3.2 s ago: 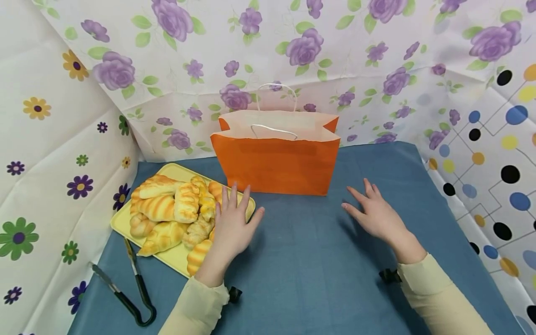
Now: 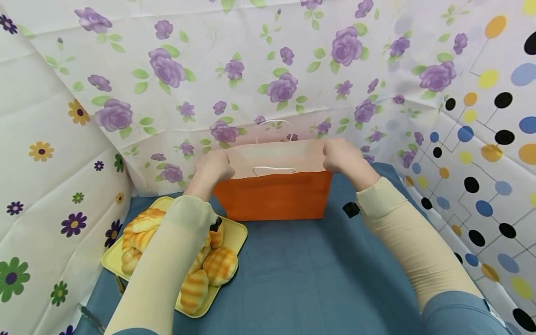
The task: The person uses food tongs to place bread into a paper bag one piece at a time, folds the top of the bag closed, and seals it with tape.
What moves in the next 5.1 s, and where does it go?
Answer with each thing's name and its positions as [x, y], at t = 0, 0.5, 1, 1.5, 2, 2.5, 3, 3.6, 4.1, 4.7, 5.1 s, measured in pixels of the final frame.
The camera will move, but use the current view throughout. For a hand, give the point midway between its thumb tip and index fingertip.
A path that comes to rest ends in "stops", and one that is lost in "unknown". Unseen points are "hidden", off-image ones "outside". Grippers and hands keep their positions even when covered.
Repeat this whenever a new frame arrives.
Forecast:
orange paper bag: [273, 182] [296, 186] [304, 193] [306, 192] [312, 195] stops
left hand: [221, 171] [236, 172] [251, 185] [260, 198] [263, 203] [277, 193] [297, 202] [293, 216] [301, 217] [303, 200] [291, 188]
right hand: [329, 158] [356, 161] [350, 167] [347, 173] [356, 177] [355, 176] stops

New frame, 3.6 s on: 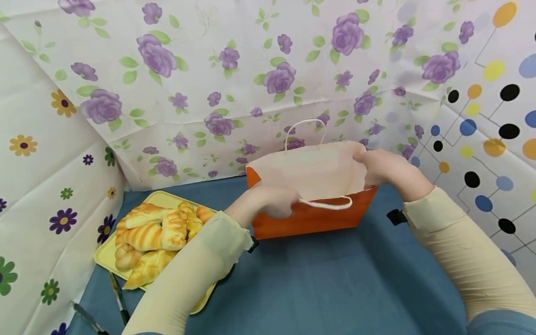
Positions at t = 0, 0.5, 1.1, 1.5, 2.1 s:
left hand: [291, 213] [298, 214] [301, 196] [289, 185] [235, 203]

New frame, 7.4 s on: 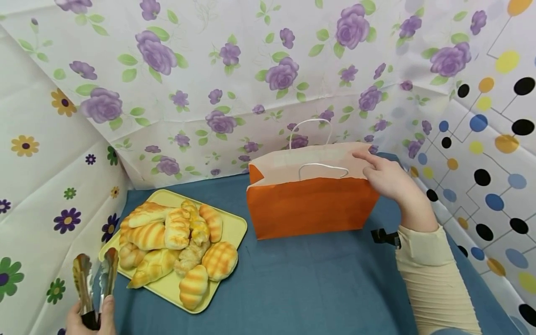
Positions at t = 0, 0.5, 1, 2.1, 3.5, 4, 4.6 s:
metal tongs with black handles: [95, 289] [141, 271] [146, 269] [150, 265] [171, 254] [171, 254] [161, 258]
left hand: [93, 299] [142, 275] [145, 272] [148, 268] [168, 256] [166, 260] [155, 262]
right hand: [354, 158] [354, 158] [356, 164] [357, 175] [351, 173] stops

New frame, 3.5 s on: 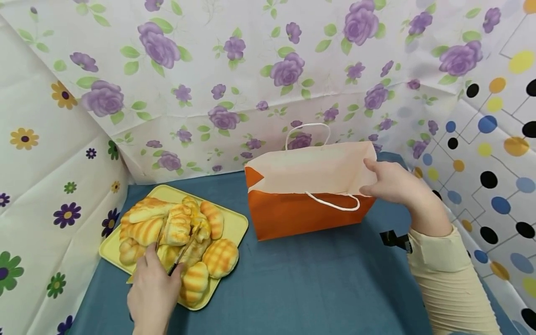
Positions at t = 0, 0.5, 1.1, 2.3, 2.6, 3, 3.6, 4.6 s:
metal tongs with black handles: [172, 251] [172, 251] [161, 255] [168, 235] [165, 235] [163, 231] [171, 226] [185, 231]
ridged rectangular bread roll: [178, 225] [178, 225] [178, 225] [178, 225] [178, 225] [177, 221] [194, 215] [206, 218]
left hand: [169, 253] [167, 257] [156, 259] [154, 237] [154, 244] [158, 236] [166, 230] [176, 233]

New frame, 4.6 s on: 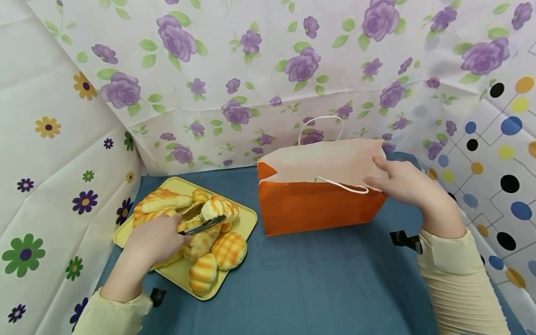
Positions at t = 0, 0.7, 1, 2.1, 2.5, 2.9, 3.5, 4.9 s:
metal tongs with black handles: [197, 223] [198, 222] [198, 222] [195, 199] [205, 187] [251, 178] [303, 159] [323, 183]
ridged rectangular bread roll: [218, 211] [220, 215] [223, 217] [231, 176] [244, 153] [294, 155] [342, 155] [341, 189]
left hand: [188, 226] [194, 225] [195, 224] [191, 201] [202, 188] [244, 179] [296, 163] [307, 188]

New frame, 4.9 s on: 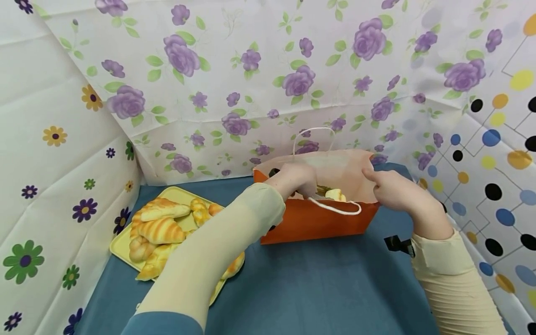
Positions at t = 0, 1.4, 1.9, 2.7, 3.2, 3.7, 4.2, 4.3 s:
metal tongs with black handles: [319, 190] [314, 191] [320, 186] [284, 174] [269, 193] [250, 202] [202, 220] [195, 225]
left hand: [304, 195] [297, 198] [306, 187] [279, 173] [261, 196] [243, 206] [200, 222] [192, 228]

